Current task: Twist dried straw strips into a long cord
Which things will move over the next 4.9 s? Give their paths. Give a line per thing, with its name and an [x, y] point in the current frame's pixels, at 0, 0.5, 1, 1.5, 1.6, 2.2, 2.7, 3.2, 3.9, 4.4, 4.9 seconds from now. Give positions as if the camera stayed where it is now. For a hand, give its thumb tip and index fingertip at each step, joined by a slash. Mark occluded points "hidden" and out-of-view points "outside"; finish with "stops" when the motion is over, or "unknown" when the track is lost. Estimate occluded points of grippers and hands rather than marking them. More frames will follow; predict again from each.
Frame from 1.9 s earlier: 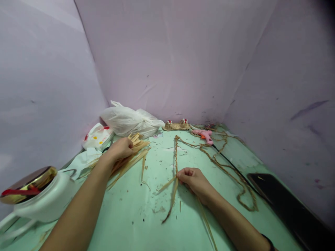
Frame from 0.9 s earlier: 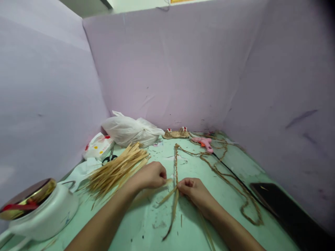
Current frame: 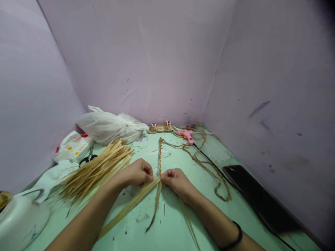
long wide straw strip: [131, 206] [130, 210] [131, 213] [157, 217] [157, 217] [168, 219] [184, 218] [184, 216] [182, 224] [182, 225] [183, 227]
left hand: [152, 182]/[151, 183] [155, 181]/[154, 183] [157, 182]/[156, 184] [168, 180]/[157, 179] [169, 179]/[159, 178] [169, 181]/[160, 181] [168, 177]/[160, 183] [163, 178]/[162, 182] [160, 182]/[158, 183] [162, 182]/[161, 185] [163, 183]/[161, 186]
right hand: [163, 181]/[163, 183] [163, 181]/[162, 183] [163, 181]/[162, 183] [162, 178]/[163, 180] [162, 178]/[163, 179] [164, 178]/[167, 179] [163, 177]/[165, 182] [163, 175]/[167, 182] [167, 185]/[169, 188] [163, 186]/[162, 192] [159, 182]/[162, 185]

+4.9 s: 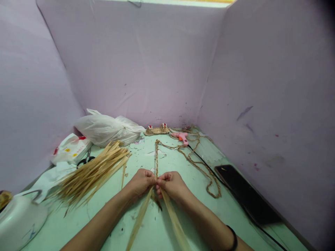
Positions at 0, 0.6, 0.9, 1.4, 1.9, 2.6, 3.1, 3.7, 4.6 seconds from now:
long wide straw strip: [175, 222] [177, 226] [177, 228] [194, 226] [172, 228] [143, 231] [154, 229] [151, 232] [143, 235]
left hand: [158, 182]/[156, 185] [154, 183]/[153, 191] [157, 190]/[156, 194] [157, 179]/[157, 184] [157, 187]/[156, 188] [157, 185]/[154, 187] [153, 188]/[151, 194] [158, 180]/[158, 185] [159, 188]/[157, 191]
right hand: [154, 182]/[157, 184] [157, 179]/[159, 183] [157, 182]/[158, 182] [156, 182]/[160, 181] [164, 186]/[163, 189] [163, 174]/[161, 179] [159, 185]/[161, 188] [159, 185]/[160, 186] [174, 187]/[174, 189]

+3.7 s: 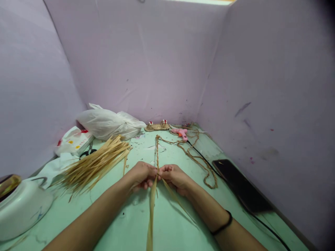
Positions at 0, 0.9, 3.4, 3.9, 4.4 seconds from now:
long wide straw strip: [151, 216] [143, 218] hidden hidden [148, 206]
long pale straw strip: hidden hidden [118, 152] [128, 153] [126, 141]
thin split straw strip: hidden hidden [118, 173] [124, 169] [127, 164]
left hand: [158, 171]/[158, 175] [159, 178]/[157, 180] unknown
right hand: [159, 174]/[160, 176] [173, 177]/[173, 179] [117, 141]/[116, 139] [116, 138]/[119, 139] [121, 126]/[120, 125]

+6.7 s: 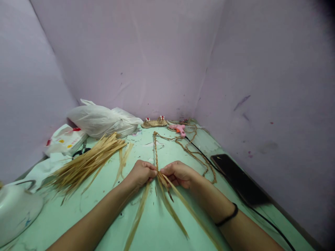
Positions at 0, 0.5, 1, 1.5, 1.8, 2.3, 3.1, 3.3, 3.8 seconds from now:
long wide straw strip: [138, 218] [135, 223] [137, 225] [138, 224] [139, 223] [136, 218] hidden hidden hidden
long pale straw strip: [191, 211] [129, 211] [131, 218] [136, 221] [138, 220] [143, 217] [189, 209] [189, 209] hidden
left hand: [157, 175]/[158, 176] [162, 171]/[158, 174] [159, 170]/[157, 171] [156, 173]/[153, 175] [156, 174]/[156, 176] [154, 174]/[153, 178] [159, 171]/[160, 174] [162, 174]/[160, 179] [158, 179]/[158, 182]
right hand: [162, 173]/[160, 176] [155, 169]/[159, 170] [157, 171]/[163, 172] [153, 169]/[162, 172] [157, 170]/[161, 175] [159, 172]/[162, 174] [159, 173]/[161, 175] [160, 175]/[161, 174] [166, 179]/[165, 183]

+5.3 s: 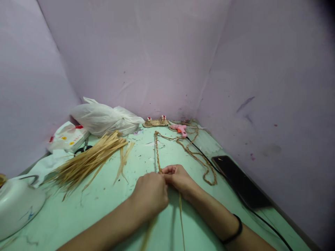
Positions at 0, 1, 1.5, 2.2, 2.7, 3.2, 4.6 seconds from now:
right hand: [160, 179]/[162, 177] [167, 178]/[165, 182] [162, 192]/[160, 197] [161, 179]/[162, 182] [160, 179]/[161, 179] [160, 182]/[162, 177] [161, 179]/[161, 181]

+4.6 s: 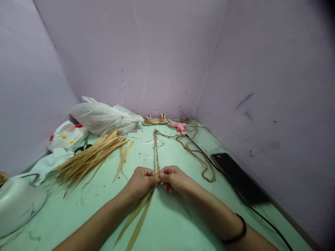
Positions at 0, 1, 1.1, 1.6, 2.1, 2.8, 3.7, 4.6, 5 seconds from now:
left hand: [159, 181]/[158, 184] [156, 175]/[153, 186] [154, 173]/[155, 180] [158, 183]/[154, 186] [156, 184]/[154, 189] [157, 183]/[156, 185] [157, 175]/[156, 181] [155, 187]/[154, 189] [155, 187]/[155, 188]
right hand: [160, 177]/[160, 178] [157, 178]/[160, 180] [157, 178]/[160, 181] [161, 182]/[160, 183] [164, 183]/[164, 188] [159, 179]/[159, 182] [157, 181]/[159, 182] [159, 194]/[162, 200] [158, 182]/[159, 184]

